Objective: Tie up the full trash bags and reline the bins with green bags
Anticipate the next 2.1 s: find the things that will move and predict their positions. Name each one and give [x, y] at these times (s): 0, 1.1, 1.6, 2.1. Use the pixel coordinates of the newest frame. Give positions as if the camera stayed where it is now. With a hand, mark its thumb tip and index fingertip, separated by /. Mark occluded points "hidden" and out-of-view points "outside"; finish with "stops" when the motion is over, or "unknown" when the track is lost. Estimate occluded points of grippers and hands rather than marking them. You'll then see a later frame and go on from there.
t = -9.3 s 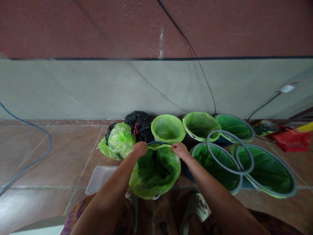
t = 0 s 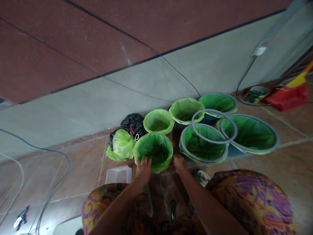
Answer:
left hand: [149, 171]/[152, 160] [149, 172]/[153, 169] [166, 170]/[167, 163] [163, 171]/[165, 169]

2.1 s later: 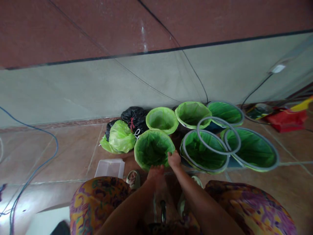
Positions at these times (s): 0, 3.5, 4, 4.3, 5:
grey plastic bin rim ring: [219, 135] [202, 122] [158, 153] [157, 155] [155, 155]
left hand: [160, 171]/[161, 169] [166, 159]/[159, 151] [138, 151]/[138, 154] [138, 152]/[139, 155] [135, 150]/[135, 153]
right hand: [168, 153]/[171, 152] [199, 139]/[199, 140] [175, 157]/[176, 159] [175, 156]/[175, 158] [173, 155]/[173, 156]

